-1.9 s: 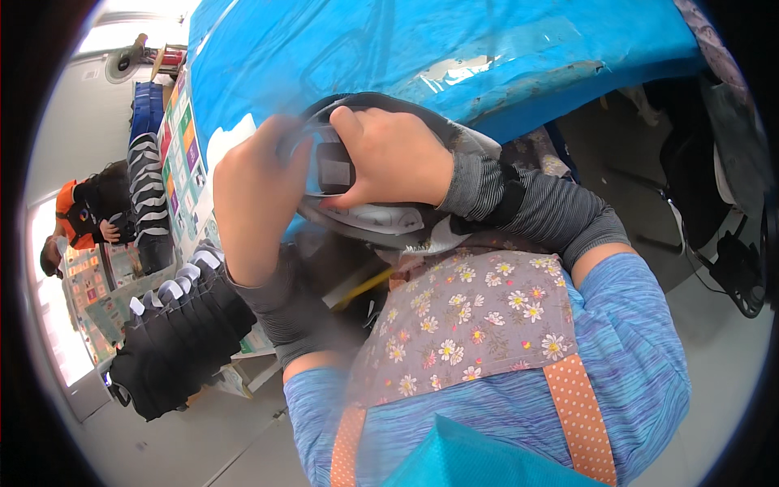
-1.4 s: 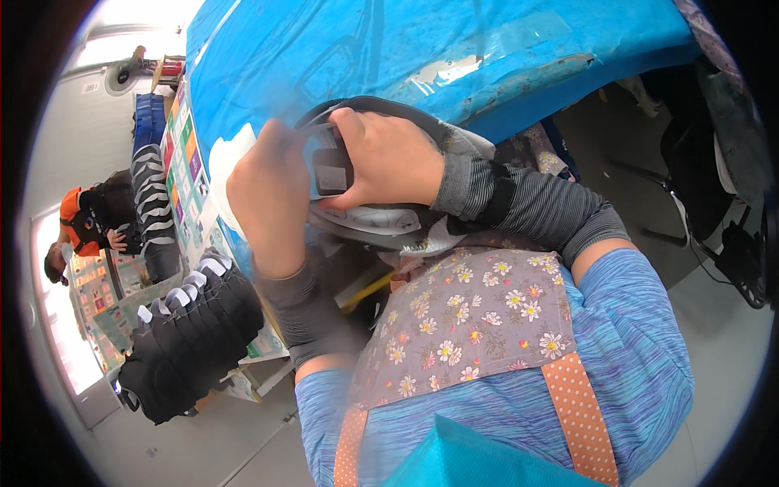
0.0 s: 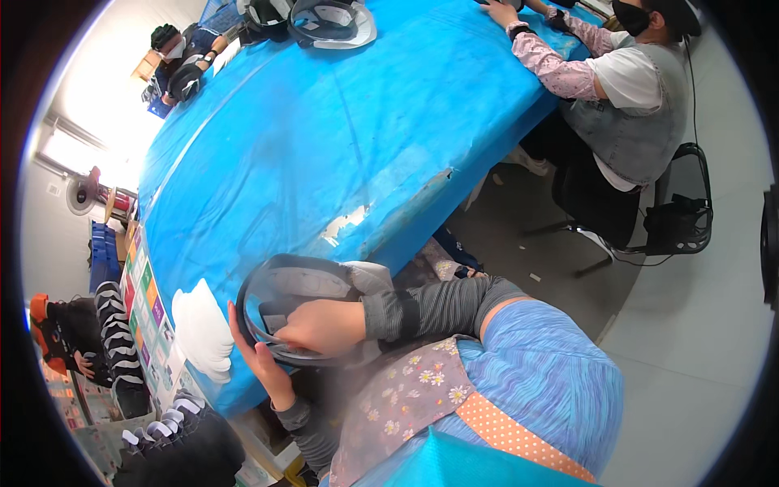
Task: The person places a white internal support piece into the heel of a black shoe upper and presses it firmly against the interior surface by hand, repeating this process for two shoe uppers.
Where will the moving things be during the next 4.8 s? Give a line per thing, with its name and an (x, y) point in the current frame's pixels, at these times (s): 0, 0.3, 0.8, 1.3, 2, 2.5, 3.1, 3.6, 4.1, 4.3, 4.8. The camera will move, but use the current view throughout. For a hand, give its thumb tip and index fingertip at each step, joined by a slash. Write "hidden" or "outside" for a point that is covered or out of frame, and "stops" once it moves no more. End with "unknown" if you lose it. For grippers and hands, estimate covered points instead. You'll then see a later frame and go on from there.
black shoe upper with gray and white lining: (314, 309) (311, 300) (310, 298) (320, 300) (321, 298) (322, 317) (326, 321) (330, 320) (335, 326) (305, 318) (334, 297)
left hand: (254, 341)/(231, 307) (259, 333)/(234, 304) (249, 332)/(238, 297) (258, 334)/(238, 305) (261, 340)/(244, 309) (256, 336)/(239, 305) (268, 285)/(253, 257) (275, 275)/(265, 264) (265, 280)/(259, 262) (235, 299)/(226, 277) (267, 287)/(256, 264)
right hand: (298, 349)/(295, 340) (292, 345)/(287, 339) (294, 340)/(281, 332) (298, 346)/(281, 336) (308, 344)/(300, 338) (265, 279)/(253, 275) (280, 228)/(280, 217) (298, 224)/(301, 216) (283, 246)/(280, 229) (285, 259)/(293, 256) (322, 267)/(331, 265)

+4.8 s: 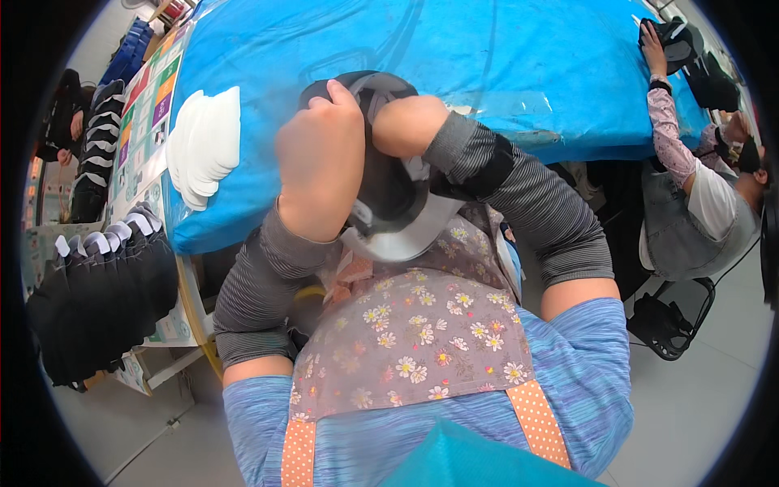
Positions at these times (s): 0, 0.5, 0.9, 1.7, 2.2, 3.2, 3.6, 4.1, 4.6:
black shoe upper with gray and white lining: (387, 173) (389, 154) (398, 161) (392, 163) (396, 165) (378, 221) (383, 228) stops
left hand: (331, 120)/(334, 89) (328, 115)/(327, 90) (334, 120)/(341, 83) (336, 122)/(342, 88) (335, 123)/(341, 89) (316, 136)/(319, 109) (328, 133)/(318, 128) (320, 148)/(308, 146) (317, 154)/(314, 114)
right hand: (388, 137)/(393, 142) (444, 75)/(441, 92) (503, 130)/(503, 166) (424, 135)/(426, 136) (479, 105)/(486, 137) (406, 105)/(419, 88) (420, 122)/(422, 119) (419, 134)/(419, 130) (423, 131)/(421, 126)

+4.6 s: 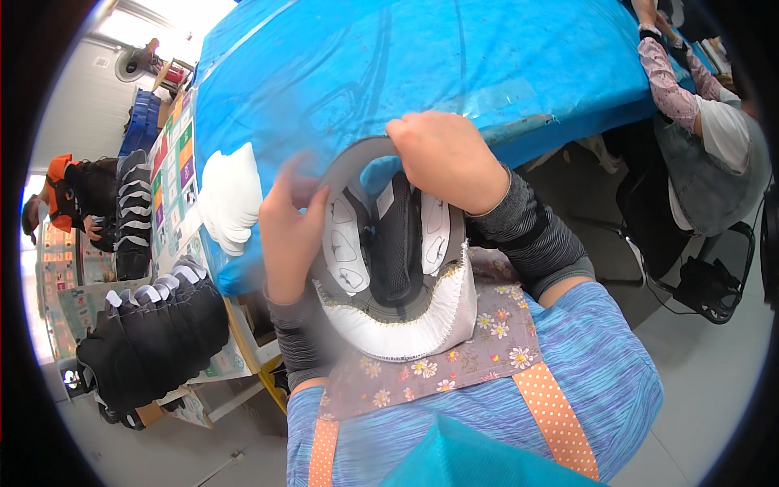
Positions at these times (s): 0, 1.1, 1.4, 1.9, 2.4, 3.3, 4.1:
black shoe upper with gray and white lining: (392, 250) (401, 247) (403, 248) (406, 249) (405, 250) (404, 249) (409, 243)
left hand: (324, 191)/(313, 157) (362, 152)/(356, 144) (362, 153)/(357, 145) (349, 169)/(341, 159) (343, 173)/(334, 169) (343, 191)/(330, 182) (347, 193)/(338, 199)
right hand: (410, 149)/(407, 146) (384, 142)/(384, 137) (393, 142)/(396, 136) (422, 152)/(432, 139) (428, 155)/(437, 147) (436, 156)/(433, 142) (427, 161)/(454, 160)

